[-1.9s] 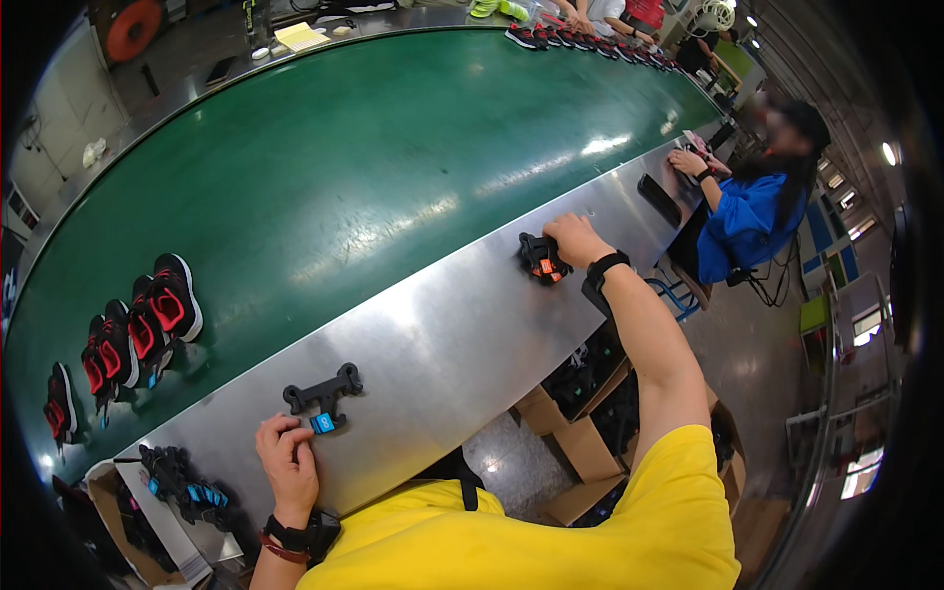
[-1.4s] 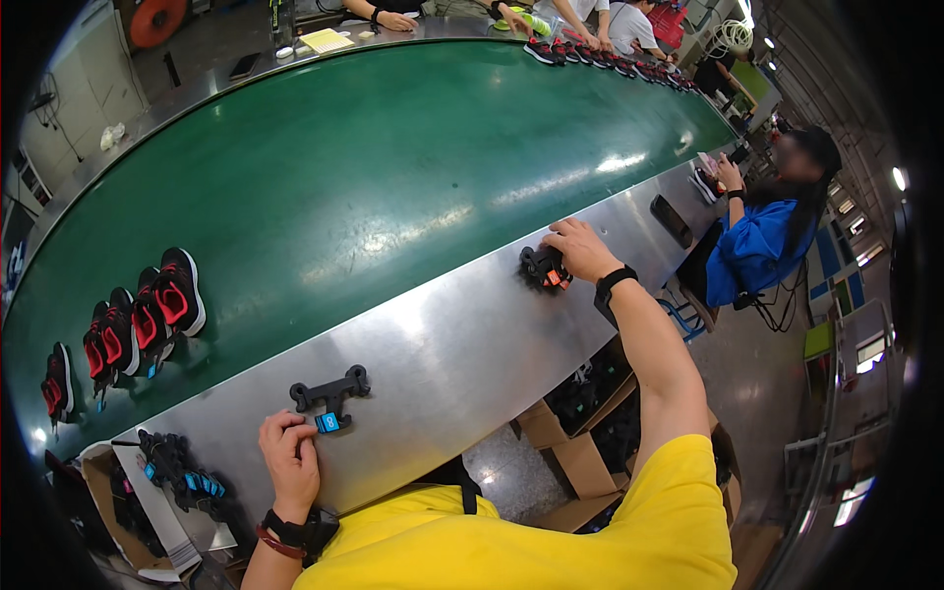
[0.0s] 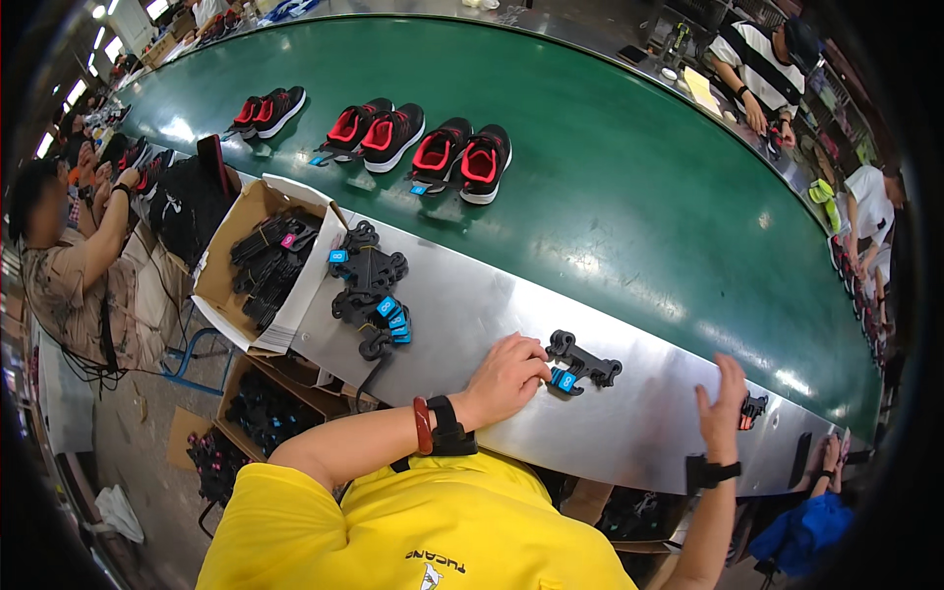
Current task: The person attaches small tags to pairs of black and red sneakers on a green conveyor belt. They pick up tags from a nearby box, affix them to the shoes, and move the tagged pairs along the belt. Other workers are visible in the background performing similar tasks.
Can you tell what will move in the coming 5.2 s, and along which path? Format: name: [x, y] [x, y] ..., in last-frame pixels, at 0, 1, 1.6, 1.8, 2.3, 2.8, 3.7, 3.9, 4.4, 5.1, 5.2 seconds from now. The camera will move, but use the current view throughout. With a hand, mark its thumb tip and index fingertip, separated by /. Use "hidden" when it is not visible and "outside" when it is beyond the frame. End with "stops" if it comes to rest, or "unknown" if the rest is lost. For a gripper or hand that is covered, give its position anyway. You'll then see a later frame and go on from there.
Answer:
stack of black hangers with blue labels: [373, 317] [394, 344] [440, 348] [466, 345] [488, 375] [484, 387] [661, 397] [668, 397] stops
left hand: [535, 381]/[543, 380] [397, 351]/[368, 315] [427, 356]/[413, 349] [453, 361]/[439, 356] [464, 395]/[452, 378] [461, 393]/[477, 362] [397, 281]/[382, 235] [389, 279]/[379, 242] [398, 292]/[396, 257] stops
right hand: [702, 393]/[719, 357] [634, 369]/[638, 351] [634, 369]/[639, 352] [606, 386]/[639, 349] [501, 402]/[507, 360] [493, 405]/[498, 364] [654, 410]/[680, 405] [658, 410]/[689, 407] [668, 413]/[698, 413] [661, 411]/[691, 409] [662, 411]/[691, 409]

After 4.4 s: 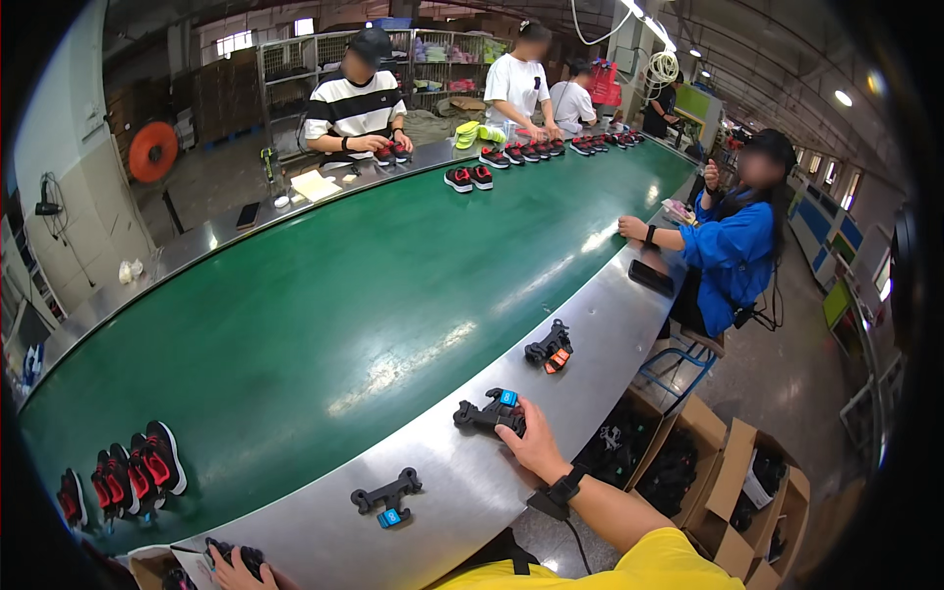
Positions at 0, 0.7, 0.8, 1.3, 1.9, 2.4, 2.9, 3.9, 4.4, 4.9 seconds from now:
stack of black hangers with blue labels: [490, 414] [483, 422] [483, 421] [486, 418] [509, 405] [493, 397] stops
black and red left sneaker: hidden hidden hidden [368, 287] [368, 287] [368, 287] [368, 287] [318, 368] [314, 400] [290, 395]
black and red right sneaker: hidden hidden hidden [442, 263] [442, 263] [442, 263] [442, 275] [365, 356] [362, 382] [330, 382]
left hand: [265, 566]/[237, 548] [261, 566]/[235, 550] [261, 568]/[237, 550] [264, 581]/[240, 559] [264, 583]/[237, 562] [269, 464]/[266, 454] [327, 332]/[331, 302] [328, 422]/[329, 410] [319, 452]/[323, 430] [323, 466]/[330, 437]
right hand: [498, 430]/[519, 398] [492, 436]/[510, 405] [492, 436]/[510, 405] [499, 432]/[513, 403] [525, 417]/[541, 385] [426, 298]/[434, 295] [433, 301]/[448, 292] [386, 400]/[376, 388] [383, 423]/[366, 405] [399, 430]/[374, 402]

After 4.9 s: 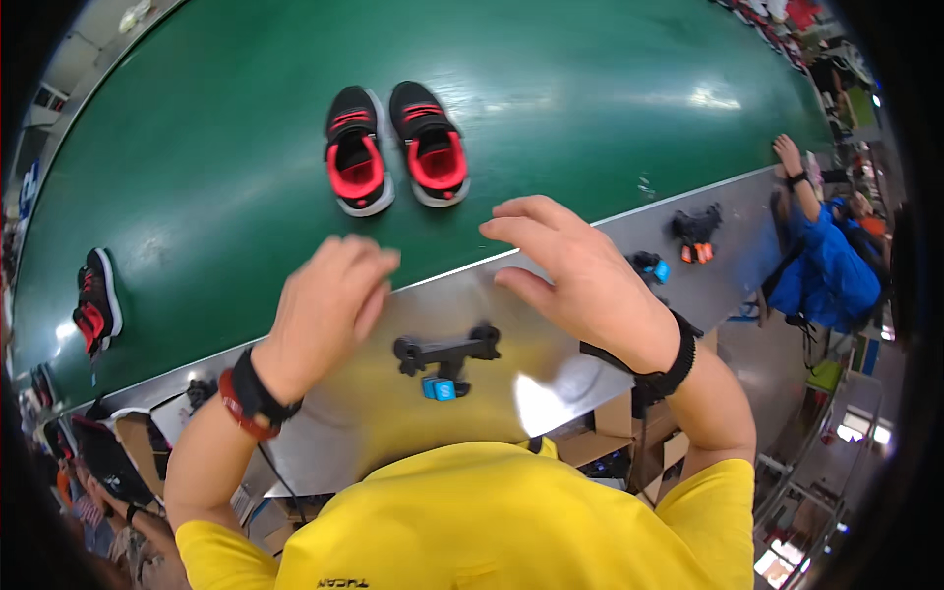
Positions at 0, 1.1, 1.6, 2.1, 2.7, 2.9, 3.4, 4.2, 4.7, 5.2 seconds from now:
thin stack of black hangers with blue labels: [445, 357] [383, 387] [271, 457] [245, 428] [301, 479] [331, 523] [346, 528] hidden hidden hidden
stack of black hangers with blue labels: [647, 268] [442, 320] [242, 354] [263, 408] [308, 469] [326, 520] [321, 517] [254, 462] [228, 435] [233, 448]
banded bundle of black hangers with blue labels: [201, 394] [201, 394] [201, 394] [223, 407] [259, 480] [287, 530] [333, 531] hidden hidden hidden
left hand: [369, 292]/[394, 253] [378, 411]/[366, 399] [278, 455]/[242, 454] [264, 422]/[249, 415] [312, 478]/[287, 473] [332, 516]/[313, 515] [343, 524]/[333, 522] [275, 463]/[246, 449] [265, 522]/[244, 514] [172, 453]/[147, 433]
right hand: [514, 274]/[494, 218] [451, 339]/[455, 292] [254, 364]/[248, 319] [274, 410]/[265, 377] [327, 475]/[312, 457] [335, 516]/[322, 505] [325, 524]/[322, 505] [253, 464]/[254, 438] [232, 426]/[226, 389] [241, 425]/[221, 392]

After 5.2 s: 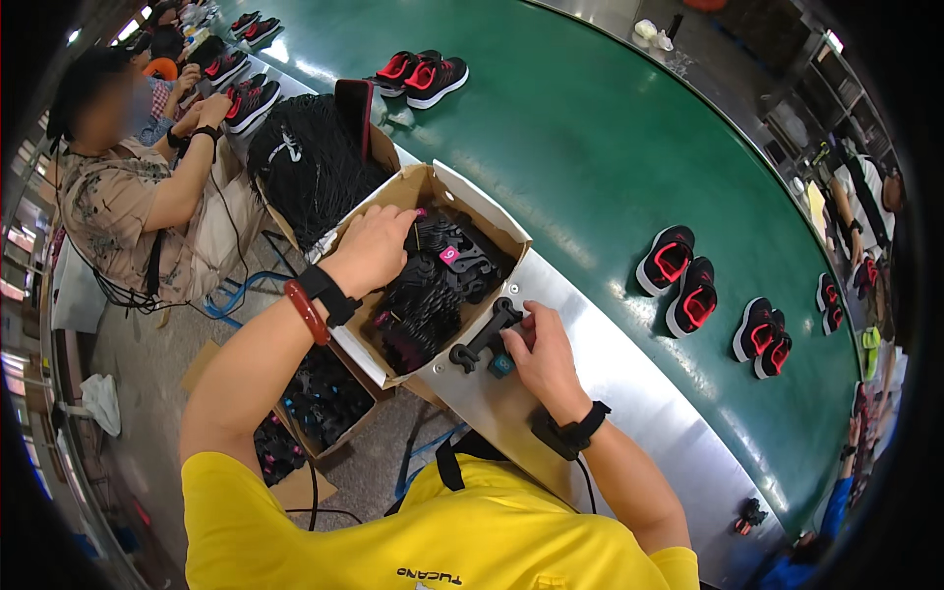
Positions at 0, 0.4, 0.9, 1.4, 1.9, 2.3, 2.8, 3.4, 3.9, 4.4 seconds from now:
bundle of black hangers with pink labels: [417, 230] [403, 220] [556, 415] [626, 450] [668, 445] [648, 456] [633, 537] [646, 542] [673, 507] [662, 495]
yellow rubber band: hidden hidden [544, 414] [617, 436] [668, 449] [673, 472] [659, 540] [685, 547] hidden hidden
left hand: [400, 249]/[414, 213] [391, 233]/[400, 199] [533, 445]/[553, 412] [601, 466]/[640, 422] [654, 463]/[656, 468] [637, 480]/[634, 464] [609, 553]/[622, 537] [625, 564]/[624, 546] [655, 531]/[638, 514] [639, 521]/[632, 516]
right hand: [507, 336]/[527, 306] [520, 338]/[533, 312] [591, 398]/[576, 319] [647, 408]/[632, 411] [660, 478]/[692, 457] [673, 488]/[685, 473] [677, 527]/[685, 518] [692, 547]/[703, 539] [650, 575]/[656, 570] [641, 539]/[648, 535]

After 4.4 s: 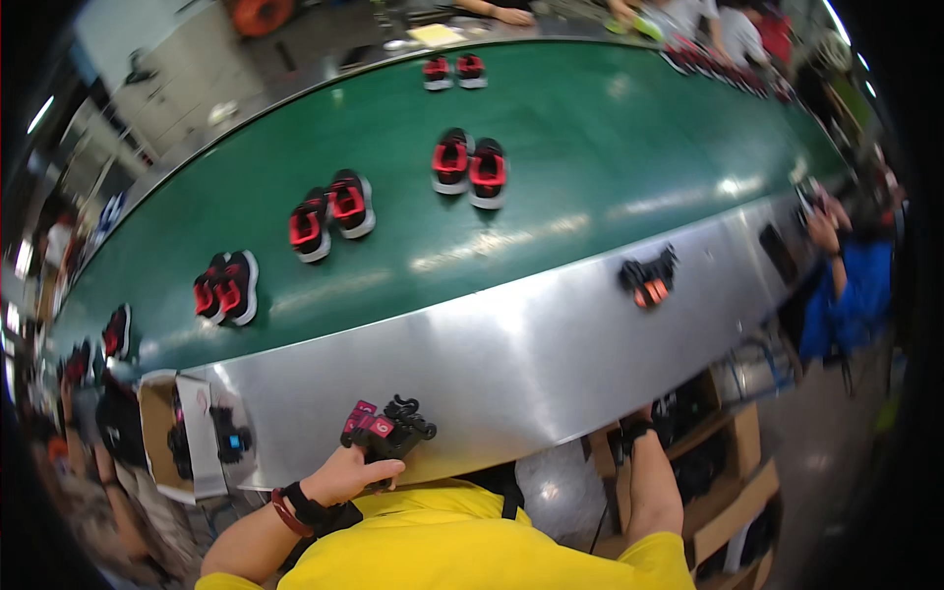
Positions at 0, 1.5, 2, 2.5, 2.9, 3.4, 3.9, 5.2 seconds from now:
bundle of black hangers with pink labels: [386, 429] [421, 357] [398, 400] [459, 388] stops
black and red left sneaker: [211, 291] [211, 291] [211, 291] [183, 302] [185, 306] [289, 249] [276, 264] [250, 288]
black and red right sneaker: [239, 286] [239, 286] [239, 286] [209, 306] [210, 296] [323, 239] [310, 248] [310, 248]
black and red left sneaker: [310, 224] [310, 224] [310, 224] [310, 224] [260, 242] [352, 208] [271, 213] [271, 213]
black and red right sneaker: [351, 204] [351, 204] [351, 204] [351, 204] [291, 211] [396, 183] [363, 199] [363, 199]
black hanger tag with pink label: hidden hidden hidden hidden hidden hidden [356, 383] [293, 318]
left hand: [397, 467]/[395, 466] [415, 397]/[378, 343] [229, 361]/[218, 335] [223, 360]/[212, 339] [226, 338]/[221, 322] [339, 282]/[329, 269] [286, 315]/[288, 297] [287, 322]/[283, 311]
right hand: [622, 382]/[626, 370] [391, 364]/[385, 348] [377, 416]/[379, 376] [306, 278]/[287, 245] [282, 286]/[289, 261] [396, 258]/[404, 232] [388, 409]/[386, 378] [315, 322]/[321, 332]

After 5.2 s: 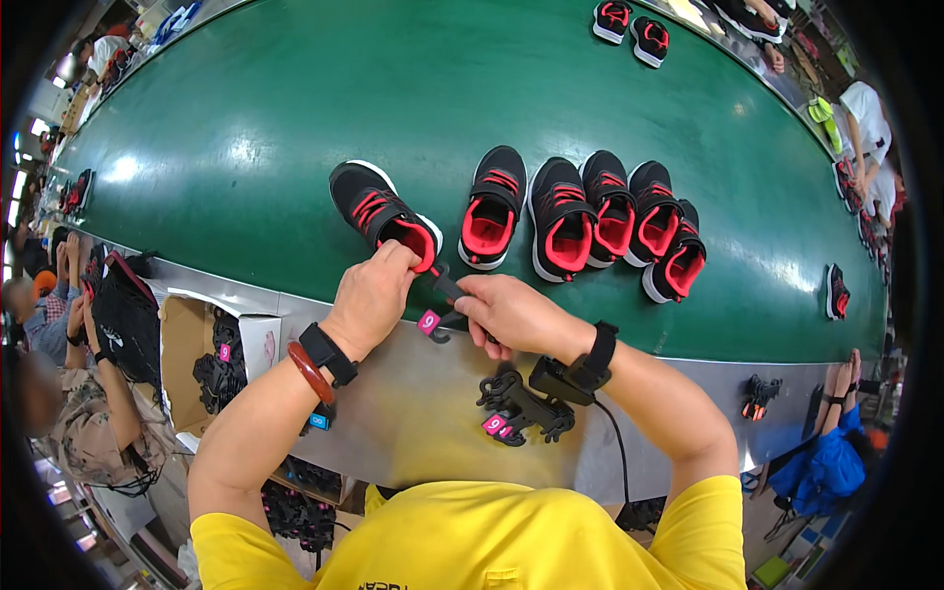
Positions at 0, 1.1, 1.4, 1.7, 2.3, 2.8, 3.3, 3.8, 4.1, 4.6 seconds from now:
black and red left sneaker: [383, 215] [378, 209] [389, 190] [360, 182] [379, 193] stops
black and red right sneaker: [493, 206] [475, 180] [457, 180] [441, 181] stops
black and red left sneaker: [561, 218] [561, 218] [561, 218] [561, 218] [586, 231] [566, 228] [568, 223] [583, 224] [576, 228] [546, 232]
black and red right sneaker: [608, 206] [608, 206] [608, 206] [608, 206] [608, 206] [608, 206] [608, 206] [608, 206] [608, 206] [589, 189]
black hanger tag with pink label: [450, 304] [424, 271] [406, 242] [401, 268] stops
black hanger tag with pink label: hidden hidden hidden hidden [558, 413] [564, 303] [569, 302] [542, 319] [535, 299] [539, 271]
left hand: [411, 270]/[413, 257] [389, 278]/[414, 261] [385, 255]/[409, 239] [341, 274]/[388, 234] [512, 262]/[521, 254] [513, 282]/[518, 269] [518, 278]/[522, 265] [512, 267]/[526, 246] [516, 292]/[542, 263] [488, 287]/[519, 264]
right hand: [461, 301]/[458, 309] [469, 258]/[475, 241] [454, 231]/[463, 208] [501, 253]/[490, 228] [574, 433]/[589, 412] [582, 323]/[569, 290] [586, 320]/[571, 288] [567, 324]/[536, 296] [598, 262]/[587, 240] [582, 269]/[586, 249]

